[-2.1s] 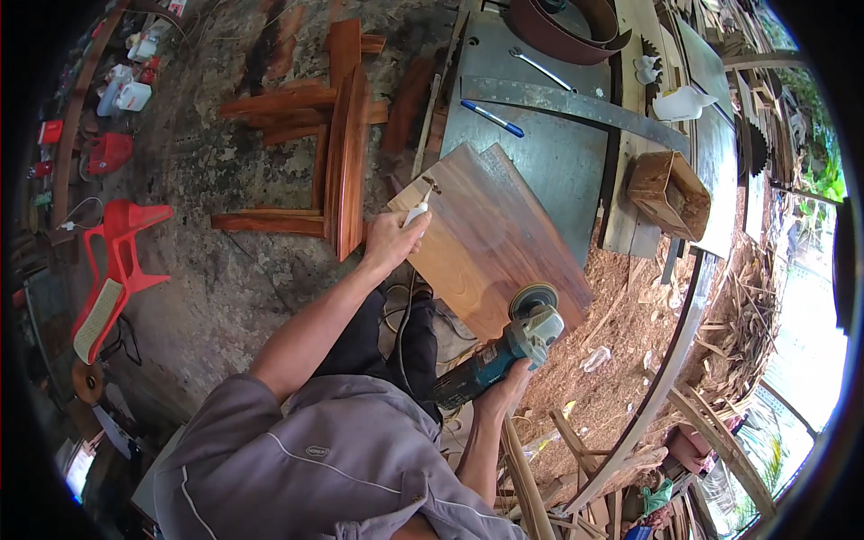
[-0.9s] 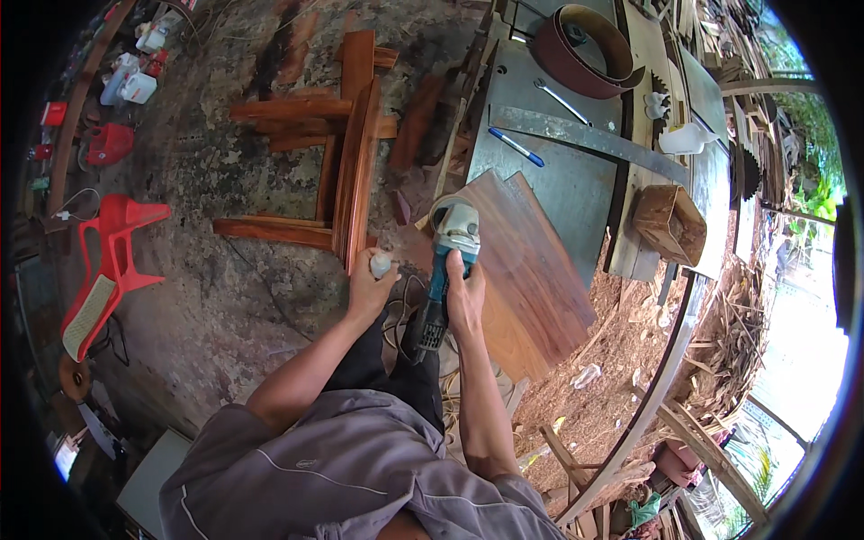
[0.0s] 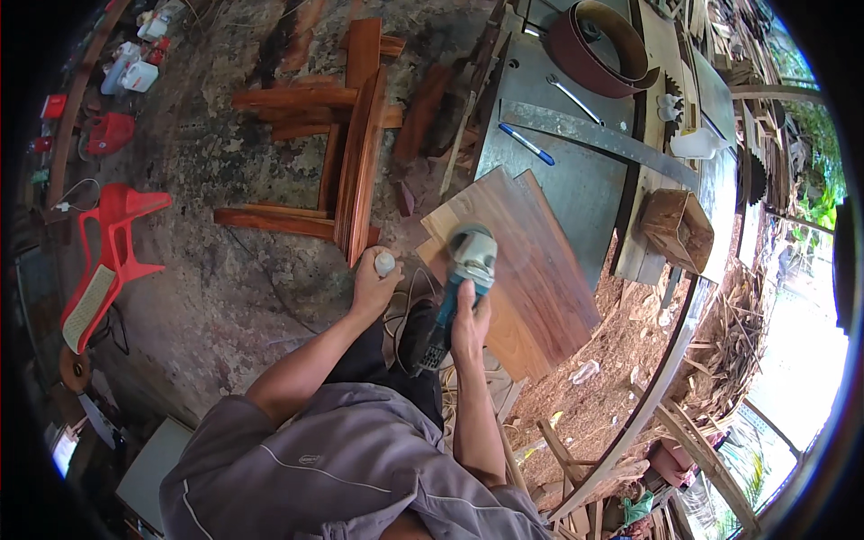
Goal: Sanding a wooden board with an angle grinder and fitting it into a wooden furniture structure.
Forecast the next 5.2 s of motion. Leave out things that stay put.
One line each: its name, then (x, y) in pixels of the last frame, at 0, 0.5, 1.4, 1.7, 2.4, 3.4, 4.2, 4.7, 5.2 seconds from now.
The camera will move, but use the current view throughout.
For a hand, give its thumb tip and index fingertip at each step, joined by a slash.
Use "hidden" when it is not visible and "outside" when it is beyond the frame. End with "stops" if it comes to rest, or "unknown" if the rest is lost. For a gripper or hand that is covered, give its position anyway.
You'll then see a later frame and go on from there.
teal angle grinder: (459, 286) (468, 283) (467, 262) (490, 276) (502, 275) (509, 319) (507, 314) (485, 281) (466, 260)
small white glue bottle: (385, 262) (389, 260) (403, 254) (402, 256) (402, 256) (442, 236) (443, 235) (400, 233) (401, 245)
left hand: (398, 268)/(393, 254) (405, 262)/(398, 252) (420, 259)/(407, 250) (420, 259)/(408, 250) (419, 259)/(406, 251) (458, 241)/(438, 244) (456, 239)/(437, 239) (414, 236)/(395, 222) (418, 250)/(401, 236)
right hand: (465, 279)/(461, 280) (478, 271)/(471, 271) (476, 246)/(472, 255) (511, 261)/(495, 265) (524, 256)/(506, 259) (535, 324)/(520, 311) (533, 318)/(515, 306) (502, 275)/(486, 276) (483, 244)/(475, 254)

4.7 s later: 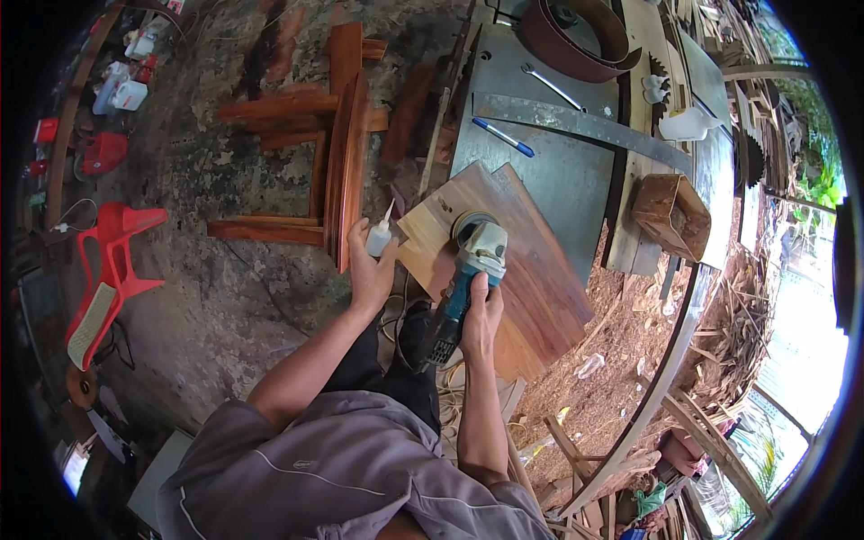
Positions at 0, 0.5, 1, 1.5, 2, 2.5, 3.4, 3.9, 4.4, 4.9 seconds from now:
teal angle grinder: (467, 281) (446, 260) (454, 268) (477, 283) (475, 267) (463, 255) (474, 275) (519, 383) (463, 355) (468, 368)
small white glue bottle: (379, 236) (383, 248) (383, 247) (383, 246) (378, 246) (377, 246) (366, 241) (364, 230) (362, 216) (365, 217)
left hand: (393, 239)/(373, 226) (400, 252)/(382, 239) (399, 253)/(382, 239) (398, 252)/(382, 239) (392, 251)/(378, 238) (392, 252)/(376, 236) (383, 243)/(370, 230) (381, 234)/(366, 217) (378, 222)/(364, 205) (381, 225)/(366, 206)
right hand: (483, 274)/(469, 276) (461, 243)/(456, 254) (463, 251)/(457, 260) (501, 267)/(487, 268) (499, 244)/(483, 250) (476, 233)/(470, 248) (489, 269)/(482, 274) (542, 387)/(525, 374) (476, 357)/(466, 350) (480, 372)/(470, 362)

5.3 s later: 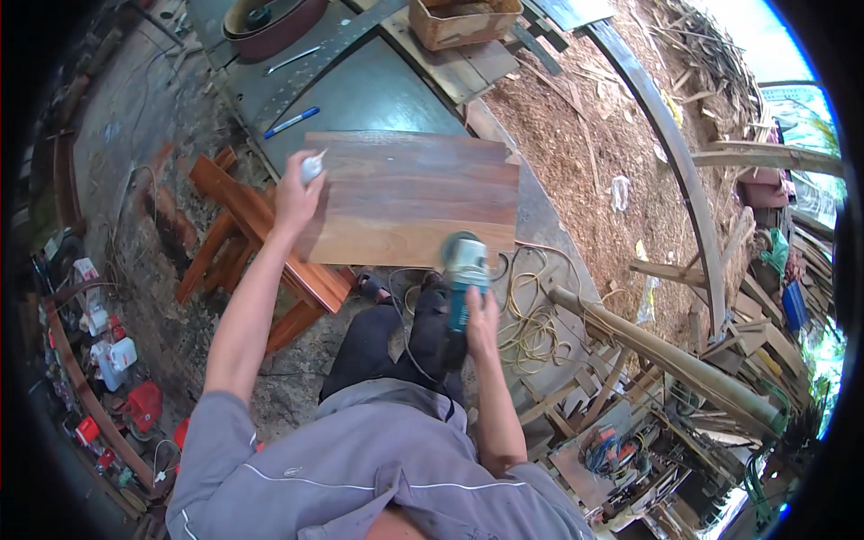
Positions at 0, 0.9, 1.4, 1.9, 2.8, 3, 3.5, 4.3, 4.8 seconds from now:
teal angle grinder: (463, 293) (325, 284) (330, 285) (437, 294) (362, 285) (423, 292) (516, 305) (512, 308) (510, 325)
small white glue bottle: (312, 167) (321, 137) (322, 141) (319, 143) (321, 146) (321, 146) (322, 145) (432, 330) (380, 265)
left hand: (323, 172)/(308, 154) (337, 147)/(323, 128) (339, 150)/(326, 131) (333, 153)/(321, 136) (328, 156)/(318, 136) (327, 157)/(318, 137) (328, 155)/(317, 134) (455, 342)/(445, 322) (412, 271)/(398, 255)
right hand: (474, 287)/(469, 288) (315, 279)/(345, 274) (321, 283)/(349, 280) (442, 291)/(447, 290) (358, 282)/(378, 281) (423, 288)/(431, 290) (534, 301)/(517, 298) (549, 296)/(525, 288) (547, 308)/(523, 304)

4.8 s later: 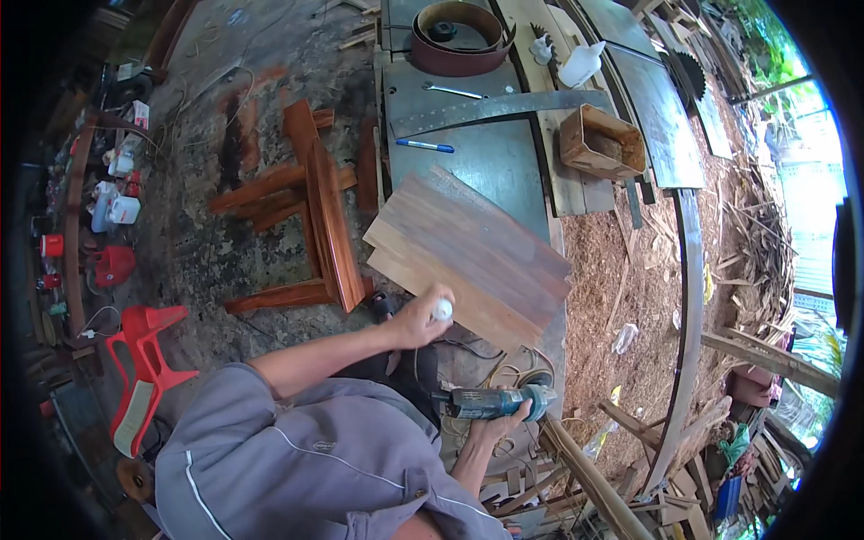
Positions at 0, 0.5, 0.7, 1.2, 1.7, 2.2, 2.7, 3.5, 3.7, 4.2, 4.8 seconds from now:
teal angle grinder: (497, 402) (516, 396) (520, 400) (535, 397) (516, 410) (430, 477) (401, 479) (310, 444) (269, 447) (220, 480) (206, 425)
notched wooden board: (468, 259) (468, 259) (468, 259) (460, 263) (473, 256) (416, 276) (293, 310) (185, 326) (169, 307) (148, 275) (155, 244)
small white glue bottle: (441, 309) (472, 182) (476, 165) (476, 165) (476, 165) (476, 165) (476, 165) (476, 165) hidden hidden hidden
left hand: (453, 324)/(450, 306) (474, 199)/(470, 177) (474, 180)/(471, 159) (386, 230)/(366, 216) (409, 272)/(413, 270) (348, 295)/(358, 286) (231, 342)/(242, 329) (153, 359)/(158, 347) (136, 334)/(141, 327) (126, 284)/(130, 282) (127, 253)/(131, 246)
right hand: (532, 403)/(515, 391) (540, 392)/(522, 382) (547, 392)/(529, 383) (562, 389)/(543, 383) (544, 406)/(526, 396) (455, 478)/(445, 461) (413, 482)/(420, 470) (298, 448)/(315, 444) (256, 445)/(273, 447) (210, 472)/(225, 479) (197, 418)/(209, 424)

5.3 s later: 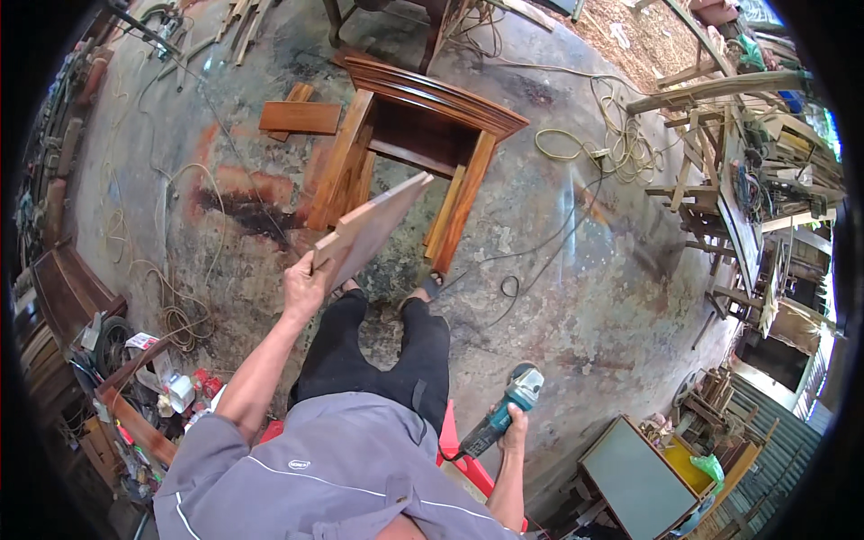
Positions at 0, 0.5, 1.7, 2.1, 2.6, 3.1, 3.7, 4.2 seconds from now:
teal angle grinder: (505, 412) (470, 321) (466, 260) hidden hidden hidden (432, 277) (432, 277)
notched wooden board: (367, 229) (356, 217) (375, 211) (364, 234) (357, 257) (356, 271) (358, 250) (380, 221)
left hand: (329, 261)/(326, 249) (340, 236)/(337, 228) (374, 197)/(374, 181) (366, 216)/(366, 203) (340, 235)/(337, 239) (333, 251)/(325, 249) (352, 254)/(345, 251) (371, 256)/(370, 241)
right hand: (510, 404)/(506, 396) (461, 335)/(481, 332) (472, 268)/(488, 273) (471, 257)/(459, 250) (464, 254)/(461, 253) (461, 254)/(461, 250) (456, 247)/(461, 244) (372, 233)/(379, 230)

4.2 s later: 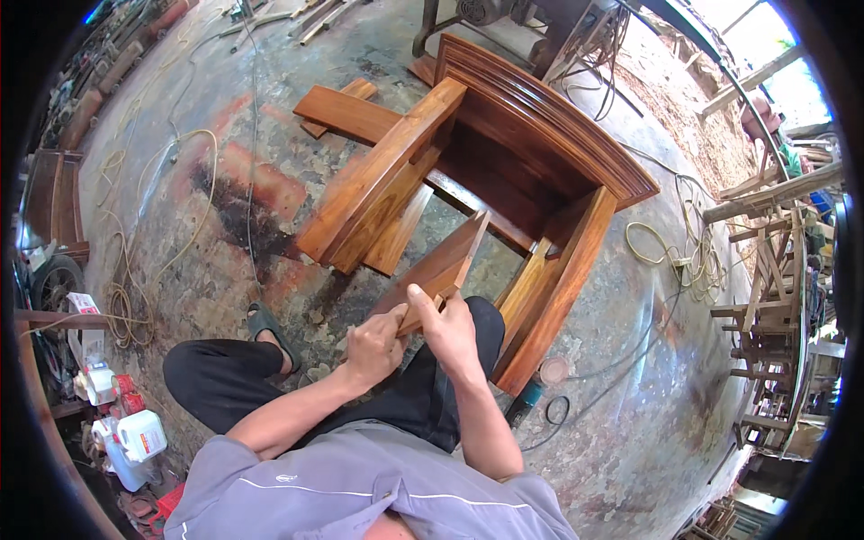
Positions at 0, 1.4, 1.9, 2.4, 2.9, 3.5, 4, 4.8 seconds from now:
notched wooden board: (435, 277) (481, 289) (434, 266) (416, 285) (400, 262) (459, 284) (502, 267) (461, 288)
left hand: (397, 336)/(405, 308) (352, 259)/(356, 263) (294, 285)/(283, 272) (287, 345)/(283, 321) (291, 319)/(301, 300) (435, 287)/(461, 267) (443, 224)/(477, 221) (486, 195)/(460, 203)
right hand: (418, 292)/(427, 294) (582, 366)/(578, 350) (575, 285)/(553, 261) (539, 257)/(514, 244) (475, 266)/(463, 275) (465, 269)/(442, 282) (581, 356)/(569, 351) (506, 390)/(528, 397)

